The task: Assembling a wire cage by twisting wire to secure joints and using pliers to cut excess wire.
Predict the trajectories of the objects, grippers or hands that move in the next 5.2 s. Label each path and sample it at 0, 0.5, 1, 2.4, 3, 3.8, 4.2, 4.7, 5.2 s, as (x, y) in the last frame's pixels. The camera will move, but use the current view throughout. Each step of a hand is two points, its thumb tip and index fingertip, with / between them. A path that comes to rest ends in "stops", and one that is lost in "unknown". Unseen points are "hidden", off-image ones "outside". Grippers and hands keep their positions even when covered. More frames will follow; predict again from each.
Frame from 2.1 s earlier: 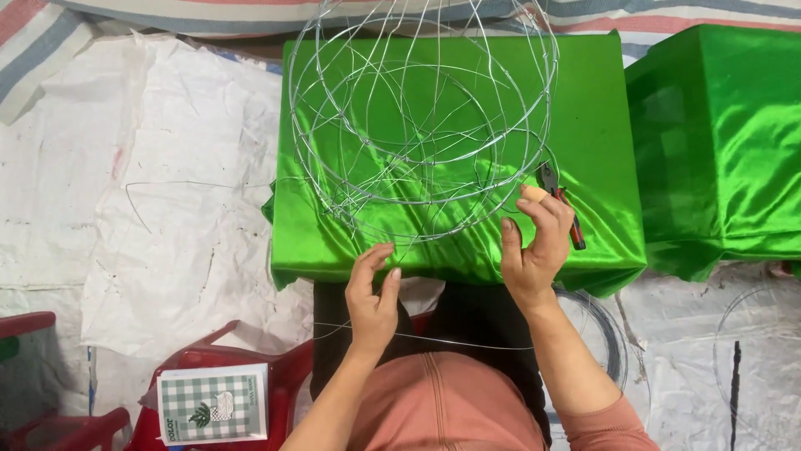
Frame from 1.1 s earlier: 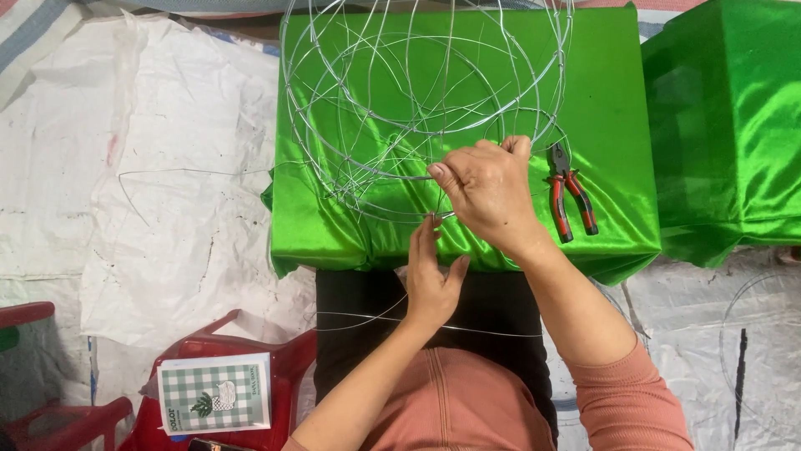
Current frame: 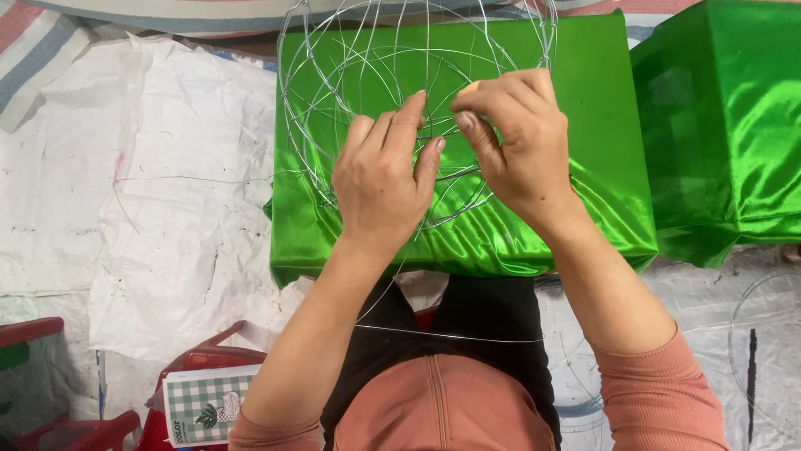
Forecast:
round silver wire cage: (417, 90) (412, 92) (414, 107) (400, 93) (402, 82) (404, 82) (397, 86) stops
long thin wire strand: (382, 297) (382, 297) hidden (375, 301) (370, 297) (420, 326) (414, 327) (406, 317) (390, 307)
left hand: (440, 135)/(420, 97) (421, 126)/(424, 120) (405, 237)/(404, 214) (421, 220)/(414, 224) (424, 187)/(426, 182) (430, 164)/(419, 192) (430, 167)/(418, 192) (429, 175)/(420, 189) (394, 177)/(399, 154)
right hand: (457, 113)/(457, 109) (415, 64)/(415, 48) (470, 223)/(476, 210) (447, 195)/(440, 174) (415, 226)/(390, 214) (427, 202)/(410, 213) (424, 201)/(406, 211) (412, 236)/(414, 217) (407, 221)/(402, 209)

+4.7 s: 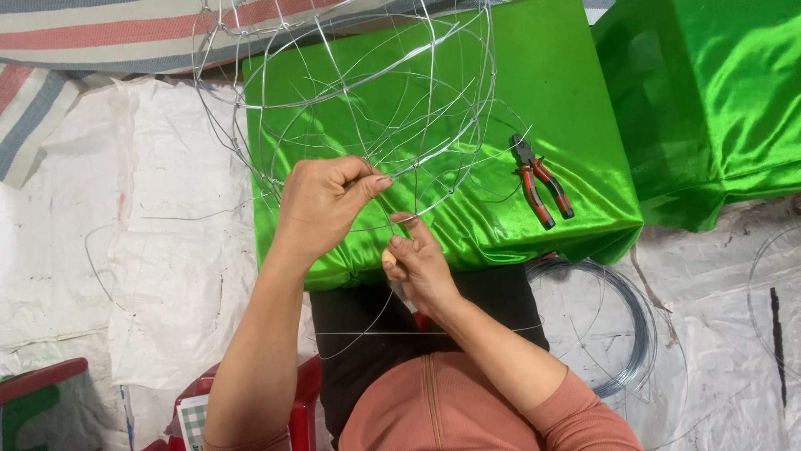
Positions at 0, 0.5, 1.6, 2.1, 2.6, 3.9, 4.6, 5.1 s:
round silver wire cage: (348, 95) (352, 91) (353, 88) (351, 82) (361, 66) (349, 35) (350, 58) (370, 77)
long thin wire strand: (373, 322) (367, 313) (364, 308) (360, 304) (340, 301) (472, 270) (531, 242) (511, 277)
left hand: (385, 179)/(381, 194) (345, 186)/(348, 163) (383, 208)/(385, 207) (388, 209)/(391, 212) (384, 164)/(390, 184) (389, 68)/(378, 77) (410, 74)/(407, 80) (425, 118)/(423, 124)
right hand: (390, 239)/(392, 221) (385, 225)/(378, 214) (382, 225)/(375, 220) (384, 229)/(376, 209) (381, 201)/(375, 172) (486, 383)/(453, 349) (550, 307)/(589, 275) (487, 444)/(517, 421)

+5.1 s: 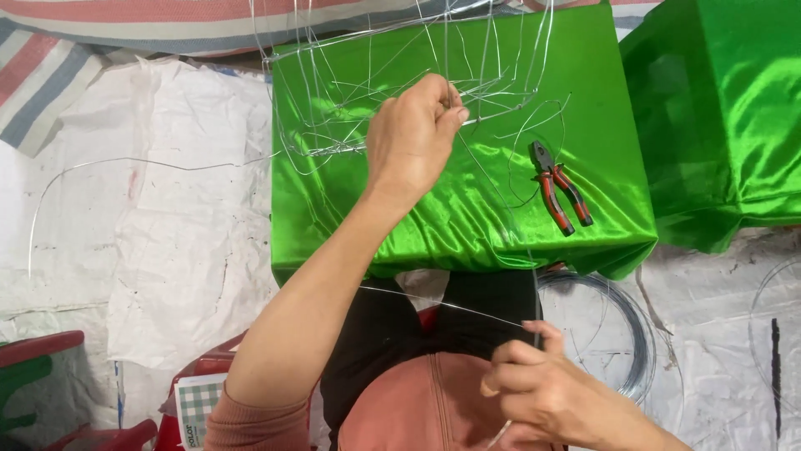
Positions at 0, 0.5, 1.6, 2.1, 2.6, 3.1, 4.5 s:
round silver wire cage: (407, 69) (392, 70) (402, 86) (398, 92) (393, 97) (390, 99) (420, 124)
red and black pliers: (552, 179) (552, 179) (552, 179) (555, 178) (559, 181) (554, 179) (458, 332)
long thin wire strand: (531, 276) (599, 261) (472, 313) (449, 310) (440, 317) (429, 315) (421, 350)
left hand: (458, 112)/(456, 118) (452, 126)/(445, 132) (452, 195)/(451, 195) (439, 209)/(437, 205) (436, 219)/(435, 217) (434, 236)/(433, 231) (433, 268)/(440, 258)
right hand: (493, 440)/(523, 421) outside/(614, 435) (558, 214)/(566, 209) (553, 213)/(565, 200) (439, 270)/(430, 260) (559, 210)/(571, 201) (470, 371)/(468, 372)

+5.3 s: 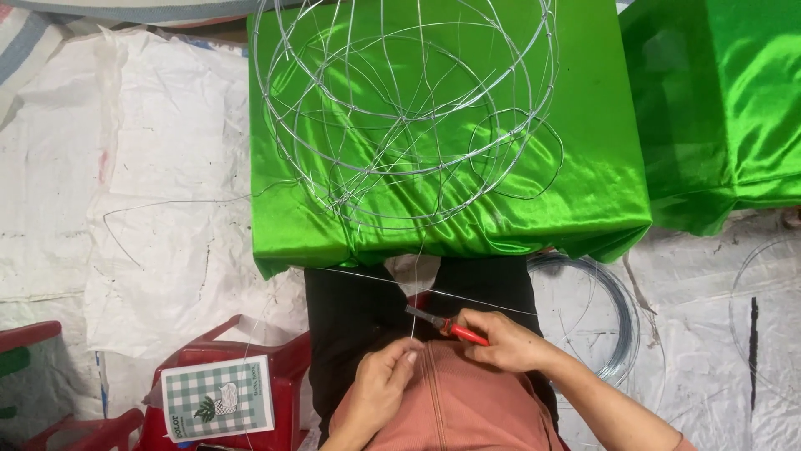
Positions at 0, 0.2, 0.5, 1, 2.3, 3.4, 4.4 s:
red and black pliers: (451, 327) (454, 317) (449, 314) (447, 310) (434, 315) (569, 184) (576, 188)
long thin wire strand: (413, 328) (414, 329) (414, 329) (409, 326) (400, 330) (517, 354) (461, 339)
left hand: (413, 355)/(426, 351) (414, 357)/(427, 355) (415, 359)/(429, 355) (410, 353)/(423, 350) (402, 356)/(416, 355) (554, 301)/(561, 308) (383, 333)/(381, 335)
right hand: (466, 352)/(468, 343) (473, 342)/(466, 336) (468, 347)/(441, 307) (449, 334)/(464, 328) (441, 338)/(451, 334) (559, 215)/(596, 178) (553, 349)/(548, 343)

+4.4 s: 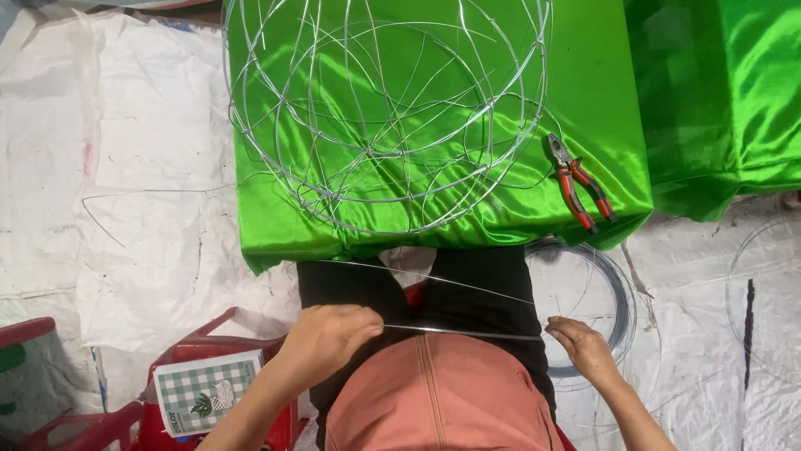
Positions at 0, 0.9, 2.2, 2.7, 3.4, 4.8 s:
round silver wire cage: (388, 103) (393, 95) (394, 68) (391, 64) (403, 79) (400, 96)
long thin wire strand: (457, 332) (419, 344) stops
left hand: (377, 327)/(376, 328) (418, 247)/(408, 237) (441, 190)/(417, 214) (447, 189)/(425, 218) (446, 224)/(438, 225) (423, 216)/(422, 225)
right hand: (551, 336)/(546, 330) (447, 281)/(437, 271) (417, 201)/(413, 208) (424, 187)/(416, 199) (437, 215)/(425, 218) (424, 226)/(417, 239)

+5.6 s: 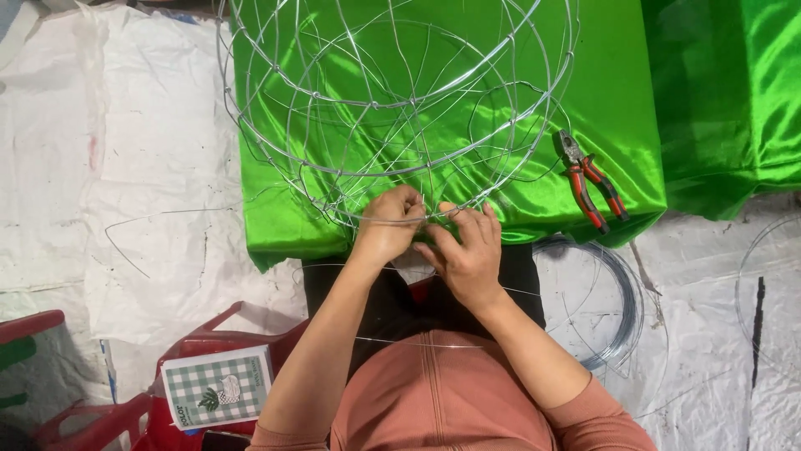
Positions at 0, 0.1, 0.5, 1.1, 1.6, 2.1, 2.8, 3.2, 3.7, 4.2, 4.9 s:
round silver wire cage: (398, 95) (398, 99) (412, 94) (431, 93) (411, 100) (408, 109) (418, 100) (417, 96) (411, 100) (412, 107) (401, 103)
left hand: (422, 209)/(423, 210) (423, 207)/(425, 210) (423, 206)/(424, 212) (415, 243)/(410, 245) (394, 236)/(405, 245) (417, 249)/(419, 251) (427, 255)/(403, 255) (435, 251)/(421, 238) (412, 218)/(422, 195) (424, 231)/(422, 186) (405, 247)/(412, 243)
right hand: (415, 240)/(430, 228) (421, 230)/(433, 226) (425, 228)/(433, 229) (413, 233)/(415, 234) (414, 238)/(415, 240) (414, 241)/(419, 245) (427, 228)/(434, 237) (428, 222)/(434, 232) (424, 221)/(430, 231) (428, 226)/(433, 233) (417, 222)/(417, 237)

